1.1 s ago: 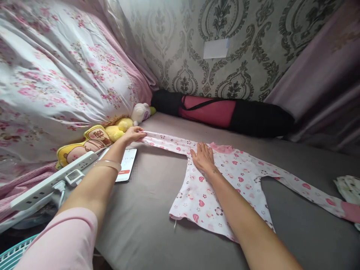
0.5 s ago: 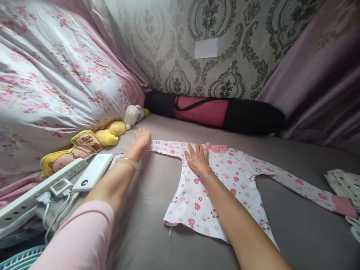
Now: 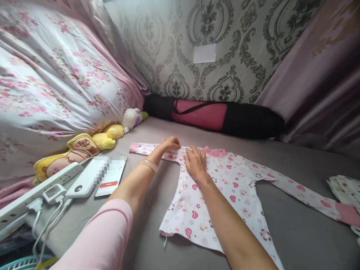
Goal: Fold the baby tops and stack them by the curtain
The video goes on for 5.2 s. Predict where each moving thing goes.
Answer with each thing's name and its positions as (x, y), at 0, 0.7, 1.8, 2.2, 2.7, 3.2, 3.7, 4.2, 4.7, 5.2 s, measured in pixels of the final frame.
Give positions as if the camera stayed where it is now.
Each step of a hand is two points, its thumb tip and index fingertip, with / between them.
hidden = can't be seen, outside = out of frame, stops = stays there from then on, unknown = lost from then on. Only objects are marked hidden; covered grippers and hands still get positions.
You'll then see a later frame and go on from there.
left hand: (180, 147)/(179, 147) (179, 143)/(180, 143) (169, 175)/(167, 180) (175, 229)/(168, 228) (166, 220)/(166, 218) (148, 226)/(159, 215) (156, 216)/(157, 212) (165, 218)/(156, 218) (164, 215)/(154, 214) (165, 213)/(155, 213)
right hand: (185, 155)/(185, 149) (178, 157)/(181, 149) (190, 156)/(192, 148) (190, 166)/(185, 163) (177, 166)/(179, 161) (179, 159)/(178, 159) (201, 239)/(191, 217) (268, 251)/outside (275, 260)/outside (275, 258)/outside

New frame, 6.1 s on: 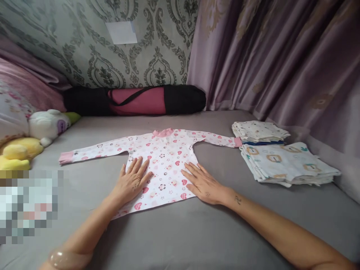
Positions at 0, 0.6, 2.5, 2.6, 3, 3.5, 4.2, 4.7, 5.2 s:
left hand: (150, 174)/(149, 161) (165, 150)/(166, 151) (197, 140)/(190, 131) (198, 141)/(190, 131) (197, 143)/(189, 131) (198, 143)/(189, 130) (196, 141)/(190, 129) (188, 132)/(185, 127) (149, 131)/(150, 135)
right hand: (188, 186)/(181, 172) (219, 163)/(215, 165) (232, 106)/(232, 103) (227, 103)/(228, 101) (200, 98)/(203, 97) (191, 102)/(193, 100) (202, 102)/(206, 100) (196, 103)/(197, 102) unknown

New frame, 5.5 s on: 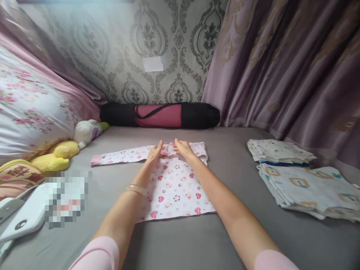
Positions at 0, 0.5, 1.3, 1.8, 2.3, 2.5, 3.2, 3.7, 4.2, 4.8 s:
left hand: (163, 142)/(164, 148) (160, 147)/(160, 147) (171, 152)/(170, 145) unknown
right hand: (175, 140)/(172, 144) (208, 144)/(205, 143) (173, 154)/(174, 146) (185, 150)/(194, 145) (194, 151)/(199, 144) (194, 151)/(199, 145) (192, 150)/(197, 144) (184, 150)/(194, 144) (198, 150)/(201, 144) (207, 174)/(205, 163)

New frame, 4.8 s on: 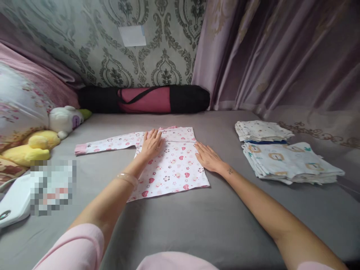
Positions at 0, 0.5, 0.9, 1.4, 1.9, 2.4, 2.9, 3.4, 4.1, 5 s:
white and pink patterned long-sleeve baby top: (169, 159) (169, 159) (169, 159) (169, 159) (173, 159) (173, 161) (173, 161) (169, 161) (160, 160) (168, 162)
left hand: (163, 140)/(162, 133) (185, 172)/(188, 163) (181, 202)/(188, 185) (148, 190)/(156, 177) (81, 146)/(81, 146) (89, 145)/(83, 147) (87, 141)/(79, 141) unknown
right hand: (196, 155)/(194, 146) (195, 170)/(192, 157) (206, 183)/(194, 175) (223, 198)/(210, 189) (170, 160)/(169, 165) (144, 136)/(142, 137) (140, 138)/(141, 133) (137, 139)/(140, 132) (150, 129)/(148, 124) (177, 127)/(178, 129)

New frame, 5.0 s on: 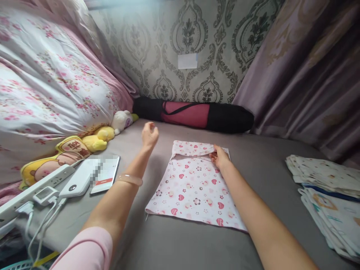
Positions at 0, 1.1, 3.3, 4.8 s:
left hand: (156, 127)/(153, 123) (178, 159)/(182, 153) (141, 140)/(138, 131) (160, 218)/(165, 209)
right hand: (213, 146)/(214, 148) (224, 155)/(223, 155) (240, 162)/(238, 153) (254, 244)/(239, 229)

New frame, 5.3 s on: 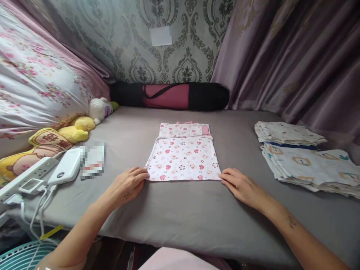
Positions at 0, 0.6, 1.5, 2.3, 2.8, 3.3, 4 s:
white and pink patterned long-sleeve baby top: (184, 151) (184, 146) (183, 138) (185, 135) stops
left hand: (143, 179)/(151, 179) (145, 162)/(148, 162) (155, 127)/(157, 127) (160, 122)/(161, 121) (158, 122)/(155, 124) (159, 141)/(157, 145) (156, 141)/(152, 143)
right hand: (224, 181)/(217, 181) (225, 166)/(221, 169) (213, 128)/(212, 128) (209, 122)/(208, 122) (211, 122)/(210, 129) (209, 142)/(212, 145) (212, 143)/(215, 149)

